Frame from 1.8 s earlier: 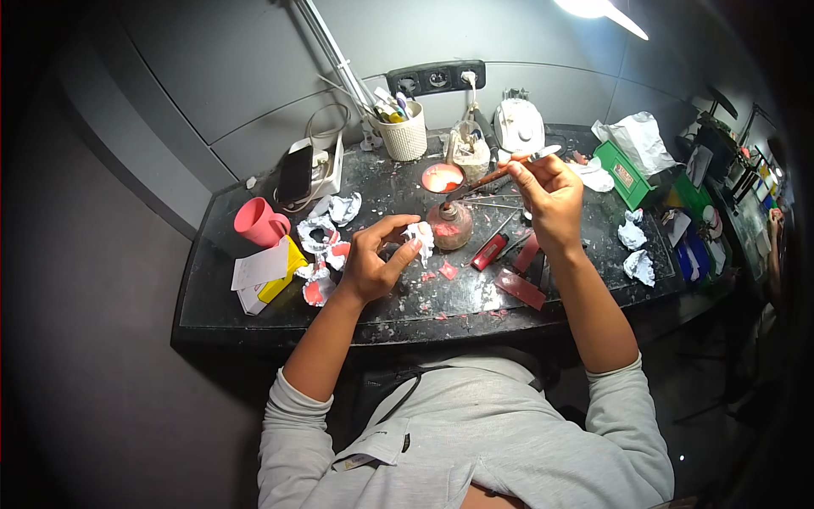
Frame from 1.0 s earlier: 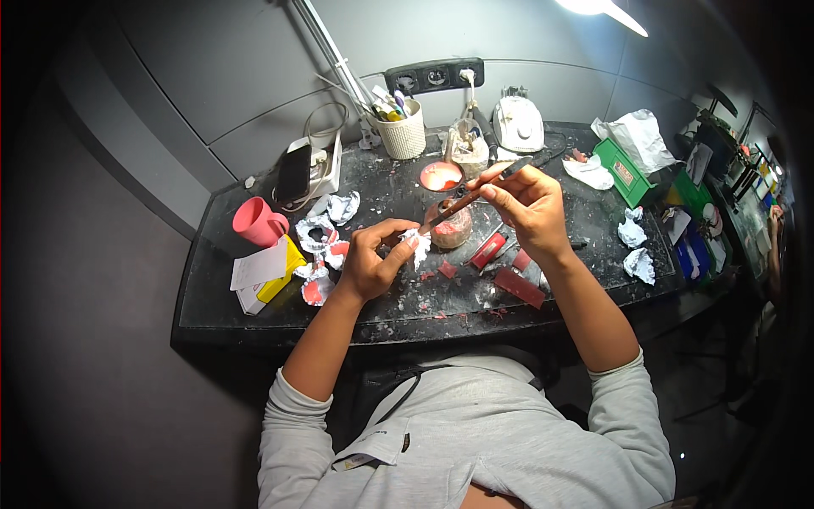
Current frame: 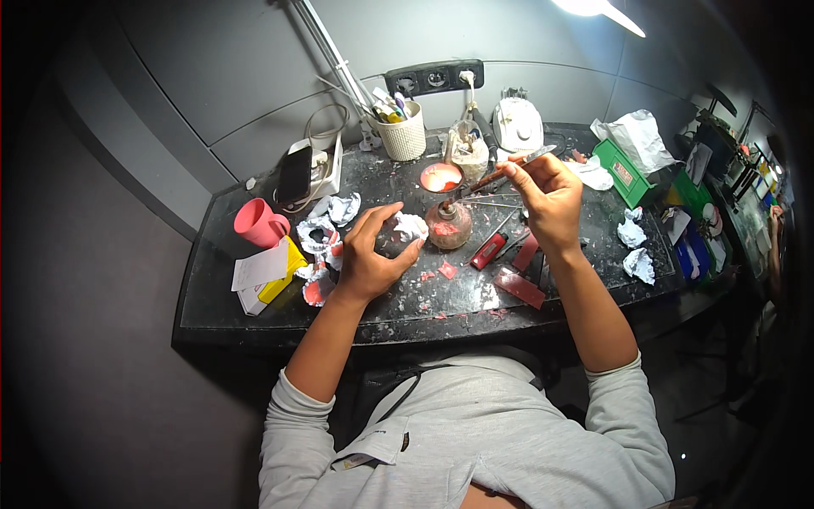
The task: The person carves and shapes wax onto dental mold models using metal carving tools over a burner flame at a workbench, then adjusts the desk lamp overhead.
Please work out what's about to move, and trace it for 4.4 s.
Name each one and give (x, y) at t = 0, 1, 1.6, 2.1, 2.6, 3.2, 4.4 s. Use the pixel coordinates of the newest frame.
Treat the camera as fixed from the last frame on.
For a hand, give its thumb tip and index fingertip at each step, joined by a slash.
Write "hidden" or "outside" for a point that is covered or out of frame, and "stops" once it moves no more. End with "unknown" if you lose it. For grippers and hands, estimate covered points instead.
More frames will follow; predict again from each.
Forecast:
white dental model with pink wax: (410, 228) (370, 209) (364, 207) (367, 200) (362, 213) (361, 198) (373, 223)
wax knife with wooden handle: (496, 176) (505, 175) (492, 184) (480, 221) (487, 231) stops
thin metal dental probe: (510, 248) (510, 248) (510, 248) (510, 248) (510, 248) (510, 248) (473, 226)
left hand: (418, 241)/(403, 204) (347, 201)/(383, 192) (334, 195)/(372, 190) (337, 194)/(373, 185) (331, 193)/(370, 185) (374, 209)/(367, 182) (342, 197)/(397, 206)
right hand: (508, 165)/(509, 159) (525, 151)/(524, 149) (508, 163)/(507, 159) (483, 187)/(492, 208) (556, 160)/(556, 163) (547, 224)/(555, 216) (514, 215)/(511, 208)

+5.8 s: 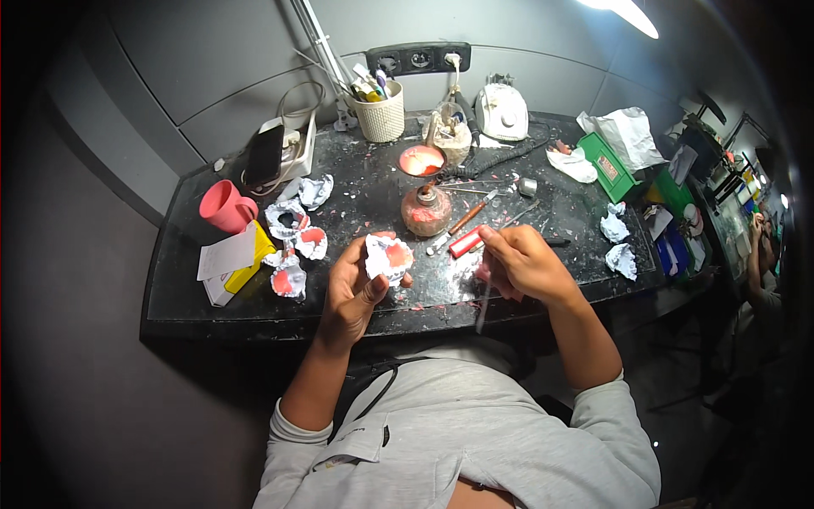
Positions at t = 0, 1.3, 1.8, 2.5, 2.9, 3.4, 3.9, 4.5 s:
white dental model with pink wax: (388, 258) (399, 282) (399, 286) (398, 288) (395, 288) (383, 294) (386, 279) (396, 284)
flat steel wax carver: hidden (572, 230) (471, 315) (469, 320) (473, 320) (470, 318) (504, 283) (467, 313)
thin metal dental probe: (486, 295) (470, 251) stops
left hand: (382, 278)/(392, 234) (390, 310)/(398, 250) (387, 313)/(397, 252) (384, 308)/(404, 259) (379, 287)/(406, 260) (361, 274)/(411, 281) (358, 266)/(403, 251) (402, 315)/(387, 249)
right hand: (481, 229)/(493, 270) (529, 237)/(526, 231) (433, 294)/(425, 285) (427, 301)/(426, 286) (434, 297)/(426, 288) (424, 307)/(420, 298) (462, 261)/(455, 253) (429, 289)/(420, 280)

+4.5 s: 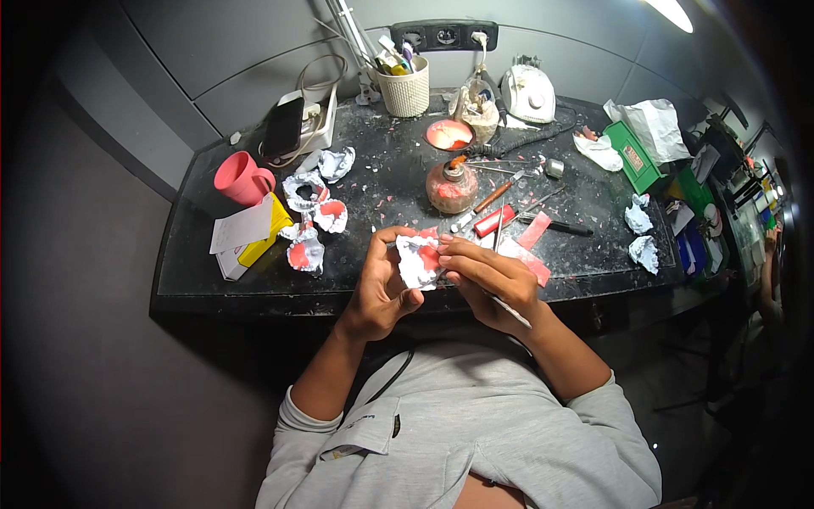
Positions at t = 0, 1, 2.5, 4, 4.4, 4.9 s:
flat steel wax carver: (490, 295) (510, 261) (486, 292) (490, 286) (502, 278) (497, 281)
left hand: (425, 293)/(411, 224) (413, 274)/(415, 231) (428, 288)/(411, 228) (376, 232)/(418, 241) (391, 252)/(423, 246) (438, 296)/(411, 232)
right hand: (453, 268)/(446, 258) (474, 242)/(466, 235) (454, 263)/(448, 254) (447, 280)/(445, 270) (455, 263)/(452, 257) (458, 258)/(454, 244)

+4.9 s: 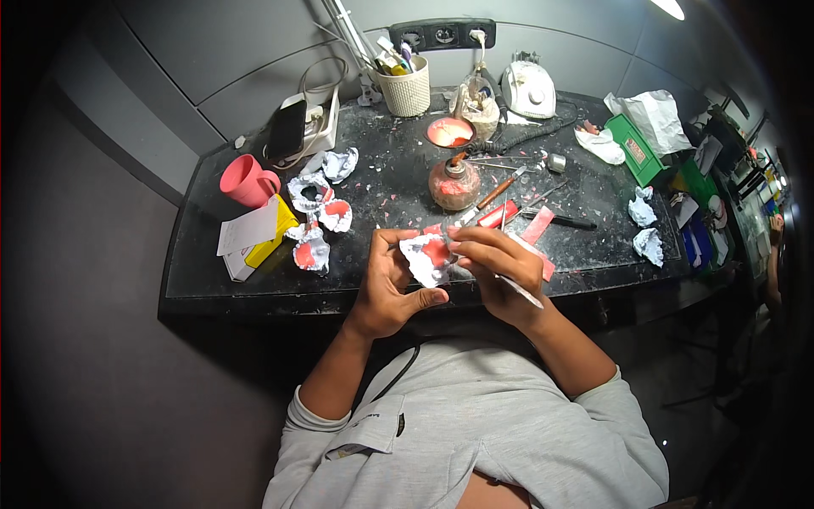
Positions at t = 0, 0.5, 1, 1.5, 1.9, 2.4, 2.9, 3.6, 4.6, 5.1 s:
white dental model with pink wax: (427, 257) (428, 260) (432, 261) (429, 259) (414, 257) (412, 258) (411, 258) (413, 259) (413, 275) (411, 275)
flat steel wax carver: (501, 276) (492, 285) (491, 287) (491, 283) (497, 258) (495, 264) (493, 264) (494, 259) (483, 304) (478, 310)
left hand: (443, 292)/(415, 229) (448, 297)/(416, 235) (456, 301)/(419, 240) (449, 296)/(415, 236) (379, 243)/(431, 225) (377, 235)/(431, 230) (377, 234)/(428, 229) (378, 235)/(429, 230) (379, 243)/(436, 246) (378, 243)/(435, 244)
right hand: (462, 254)/(457, 240) (453, 261)/(450, 248) (453, 259)/(449, 248) (456, 258)/(452, 246) (460, 256)/(456, 246) (454, 266)/(450, 259) (453, 268)/(449, 261) (454, 267)/(448, 261) (443, 291)/(438, 278) (437, 294)/(431, 284)

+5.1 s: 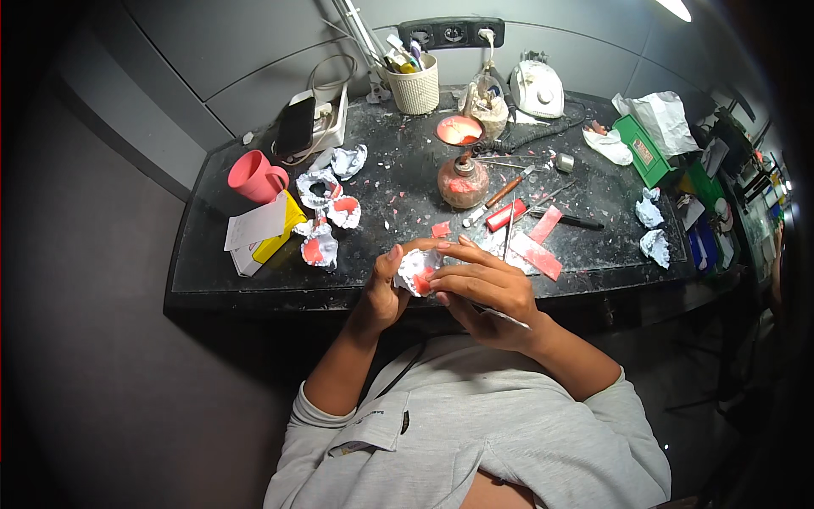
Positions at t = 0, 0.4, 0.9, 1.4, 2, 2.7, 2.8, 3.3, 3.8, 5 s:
white dental model with pink wax: (418, 272) (420, 273) (422, 271) (429, 270) (433, 273) (438, 252) (436, 251) (427, 252) stops
flat steel wax carver: (485, 308) (488, 304) (489, 307) (488, 313) (493, 313) (555, 247) (553, 249) (511, 267) (495, 270) (488, 271)
left hand: (386, 239)/(443, 241) (389, 238)/(445, 241) (393, 236)/(446, 240) (406, 239)/(450, 247) (417, 239)/(453, 248) (449, 280)/(430, 208) (453, 283)/(431, 214) (456, 281)/(415, 234) stops
right hand: (444, 291)/(438, 281) (448, 290)/(443, 280) (454, 291)/(447, 280) (458, 298)/(451, 276) (463, 296)/(456, 279) (518, 227)/(512, 225) (511, 229)/(507, 225) (469, 260)/(467, 244) (453, 263)/(450, 251) (451, 260)/(449, 251)

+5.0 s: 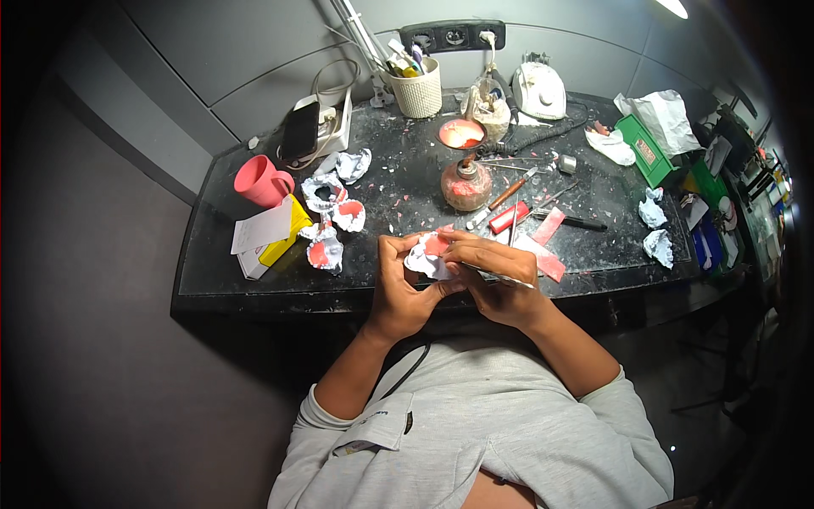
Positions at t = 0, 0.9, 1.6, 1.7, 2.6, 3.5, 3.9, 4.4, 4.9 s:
white dental model with pink wax: (430, 256) (432, 257) (434, 256) (435, 256) (433, 254) (420, 270) stops
flat steel wax carver: (491, 274) (491, 268) (495, 266) (497, 263) (491, 255) (492, 295) (487, 299) (486, 300) (505, 290)
left hand: (463, 282)/(422, 242) (467, 280)/(423, 244) (465, 281)/(428, 238) (464, 281)/(428, 238) (464, 280)/(427, 240) (390, 248)/(431, 238) (399, 253)/(435, 241) (404, 253)/(438, 244) (399, 237)/(436, 243)
right hand: (453, 263)/(452, 255) (458, 263)/(455, 250) (461, 260)/(458, 252) (461, 260)/(459, 253) (456, 257)/(452, 247) (456, 289)/(448, 277) (463, 294)/(449, 278) (473, 304)/(448, 279) (470, 281)/(459, 267)

